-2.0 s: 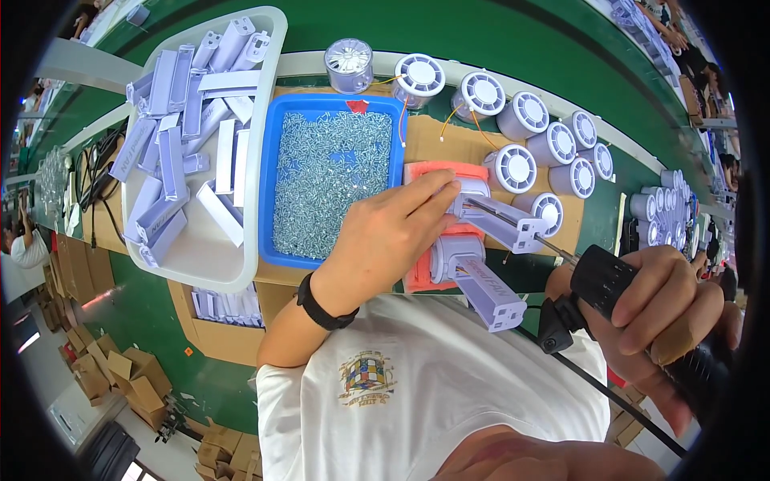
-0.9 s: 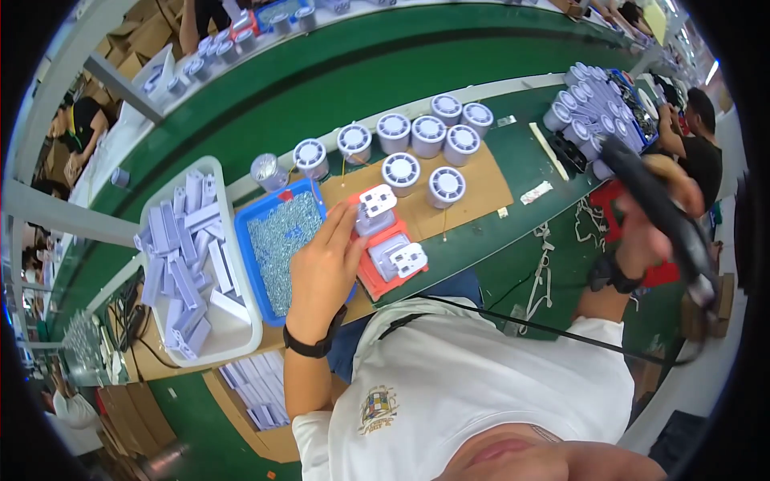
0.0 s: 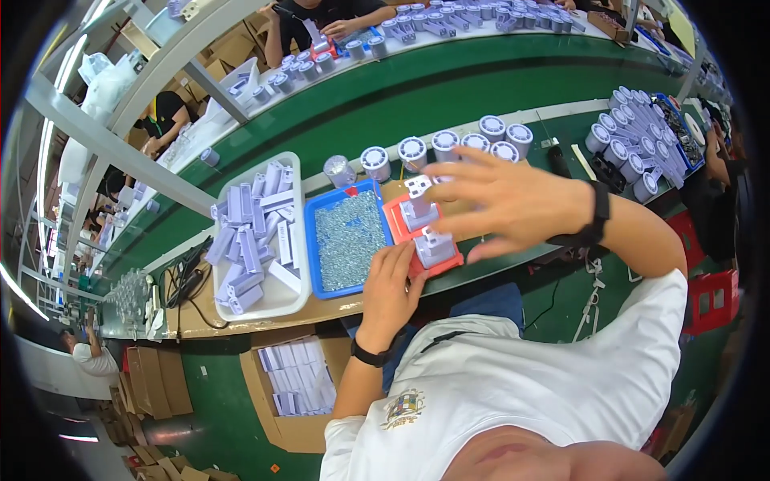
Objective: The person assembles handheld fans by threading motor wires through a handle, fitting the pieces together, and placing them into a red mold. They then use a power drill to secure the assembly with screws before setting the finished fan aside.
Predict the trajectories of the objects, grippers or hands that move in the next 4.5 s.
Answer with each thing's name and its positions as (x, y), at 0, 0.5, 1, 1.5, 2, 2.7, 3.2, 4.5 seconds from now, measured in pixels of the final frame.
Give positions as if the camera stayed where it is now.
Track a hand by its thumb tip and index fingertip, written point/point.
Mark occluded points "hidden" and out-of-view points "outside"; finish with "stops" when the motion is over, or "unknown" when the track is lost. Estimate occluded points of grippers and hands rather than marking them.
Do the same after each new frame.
lavender handheld fan: (417, 204) (409, 207) (434, 51) (454, 57) (460, 66) stops
lavender handheld fan: (434, 247) (422, 243) (404, 44) (437, 61) (460, 67) stops
round lavender fan head: (209, 156) (209, 156) (209, 156) (209, 156) (226, 129) (226, 112) (191, 323) (299, 283)
lavender fan handle: (284, 277) (284, 277) (284, 277) (284, 277) (284, 277) (284, 277) (279, 274) (389, 247)
left hand: (423, 275)/(411, 244) (403, 265)/(388, 235) (382, 248)/(367, 211) (227, 95)/(225, 101) (228, 125)/(219, 126) (211, 100)/(219, 100) (172, 327)/(167, 308) (300, 293)/(270, 258)
right hand: (477, 236)/(447, 210) (413, 239)/(402, 215) (398, 30)/(405, 22) (442, 81)/(447, 75) (470, 70)/(464, 50) (368, 162)/(359, 145) (268, 293)/(270, 281) (372, 250)/(357, 214)

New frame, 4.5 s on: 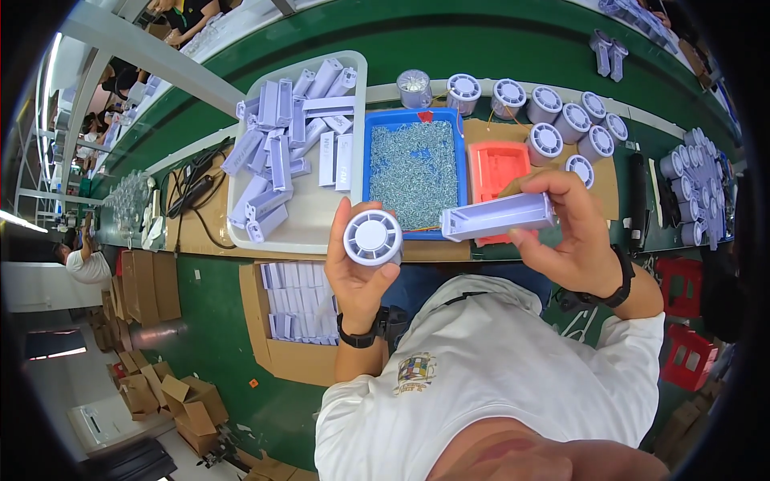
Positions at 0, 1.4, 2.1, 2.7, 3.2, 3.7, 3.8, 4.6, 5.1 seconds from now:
round lavender fan head: (373, 238) (441, 221) (443, 234) (468, 225) (500, 160) (510, 166) stops
lavender fan handle: (497, 218) (505, 253) (492, 281) (526, 250) (517, 161) (538, 160) stops
round lavender fan head: (242, 43) (242, 43) (242, 43) (242, 43) (242, 43) (242, 43) (242, 43) (258, 28) (267, 28)
left hand: (394, 267)/(341, 198) (446, 233)/(452, 203) (482, 269)/(462, 210) (511, 247)/(495, 185) (502, 208)/(495, 176) (299, 175)/(284, 167) (292, 168)/(271, 160) (259, 18)/(246, 23) (271, 19)/(255, 18)
right hand: (517, 237)/(524, 189) (504, 254)/(523, 219) (504, 255)/(505, 208) (512, 231)/(514, 185) (527, 170)/(517, 121) (613, 191)/(601, 142) (622, 194)/(607, 146) (623, 206)/(628, 195) (618, 198)/(623, 189)

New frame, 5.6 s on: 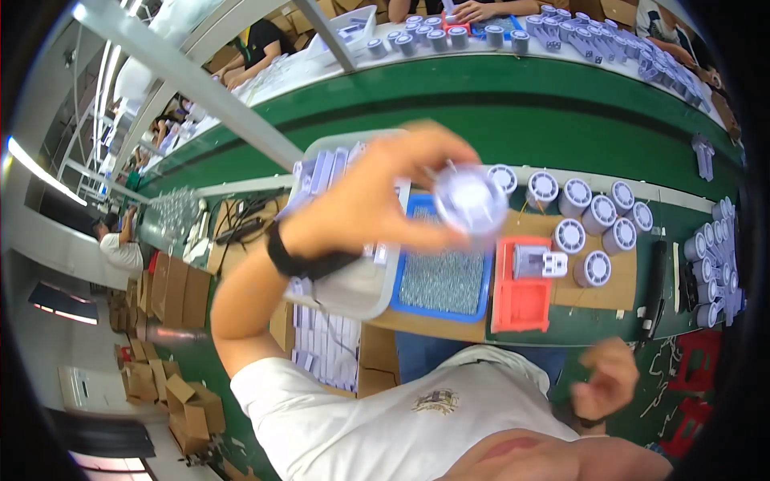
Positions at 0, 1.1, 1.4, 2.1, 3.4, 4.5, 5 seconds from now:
round lavender fan head: (469, 202) (541, 361) (483, 331) (421, 310) (428, 297) (454, 302) (458, 302)
lavender fan handle: hidden (379, 287) (415, 362) (513, 336) (494, 338) stops
left hand: (455, 233)/(469, 159) (404, 328)/(395, 303) (412, 398)/(446, 358) (421, 339)/(403, 305) (465, 309)/(413, 280) (474, 324)/(456, 294) (487, 341)/(470, 296)
right hand: (568, 395)/(602, 352) (508, 393)/(550, 337) (461, 368)/(497, 311) (493, 367)/(511, 321) (480, 363)/(514, 347) (482, 344)/(507, 332) (488, 342)/(515, 330)

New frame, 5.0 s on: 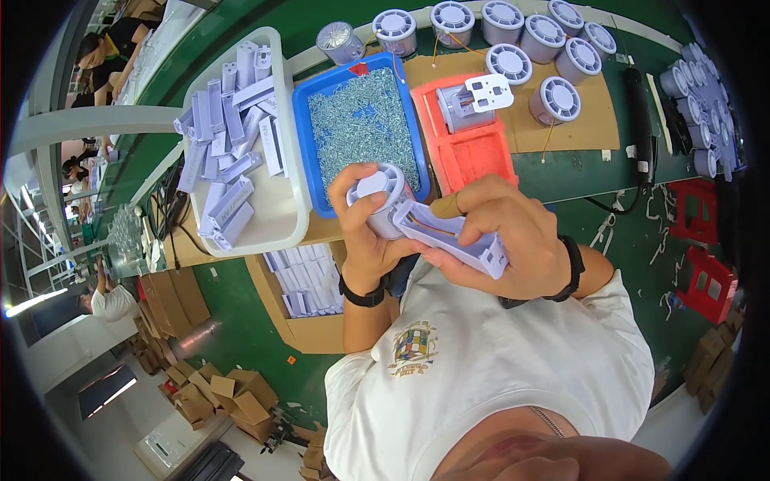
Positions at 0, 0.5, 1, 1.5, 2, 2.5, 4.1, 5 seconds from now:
black electric screwdriver: (638, 120) (638, 120) (638, 120) (638, 120) (638, 120) (638, 120) hidden (679, 202)
round lavender fan head: (381, 200) (387, 196) (424, 228) (447, 217) (466, 181) (474, 162) stops
lavender fan handle: (450, 238) (451, 235) (485, 282) (503, 254) (540, 219) (498, 167) stops
left hand: (438, 249)/(383, 191) (437, 242)/(383, 184) (458, 277)/(432, 201) (474, 259)/(454, 181) (480, 260)/(444, 166) (446, 188)/(442, 172) (434, 184)/(436, 177) (450, 159)/(443, 154)
right hand: (432, 258)/(467, 234) (433, 257)/(463, 228) (464, 249)/(446, 207) (484, 232)/(462, 185) (477, 219)/(479, 144) (500, 182)/(479, 130) unknown

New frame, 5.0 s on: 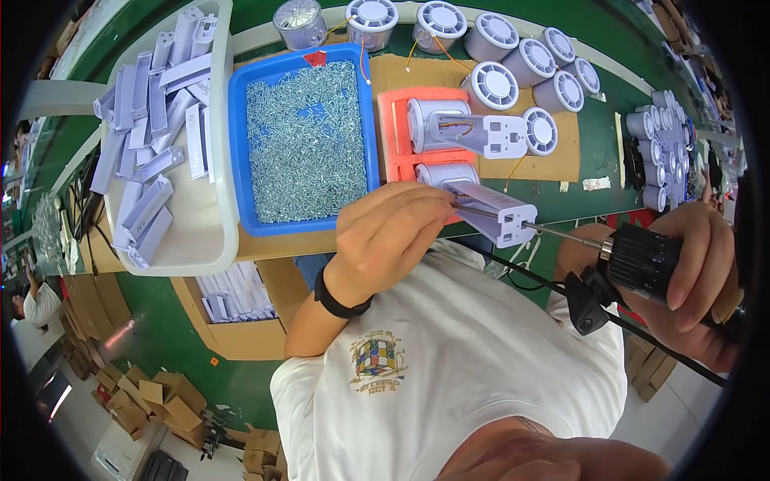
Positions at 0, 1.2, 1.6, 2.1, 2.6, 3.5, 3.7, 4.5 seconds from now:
black electric screwdriver: (656, 267) (634, 278) (627, 269) (616, 258) (629, 264) (652, 273) (645, 275) (635, 282)
left hand: (441, 205)/(440, 204) (439, 220)/(438, 193) (437, 218)/(438, 192) (433, 218)/(432, 194) (355, 193)/(350, 179) (443, 211)/(438, 208) (448, 210)/(440, 203) (448, 221)/(447, 195)

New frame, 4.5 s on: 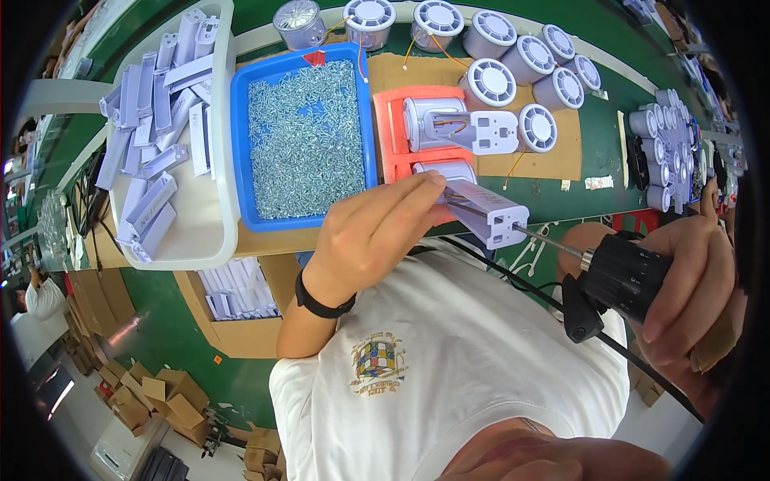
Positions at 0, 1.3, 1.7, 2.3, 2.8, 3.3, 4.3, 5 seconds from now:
black electric screwdriver: (635, 279) (577, 277) (632, 321) (638, 310) (636, 299) (629, 294) (596, 299) (691, 312)
round lavender fan head: (444, 183) (436, 187) (440, 191) (440, 191) (440, 191) (440, 191) (440, 190) (447, 202)
left hand: (440, 214)/(437, 186) (421, 224)/(414, 200) (340, 200)/(337, 191) (371, 203)/(362, 196) (429, 214)/(430, 209) (429, 226)/(437, 210) (424, 230)/(419, 207) (429, 242)/(427, 223)

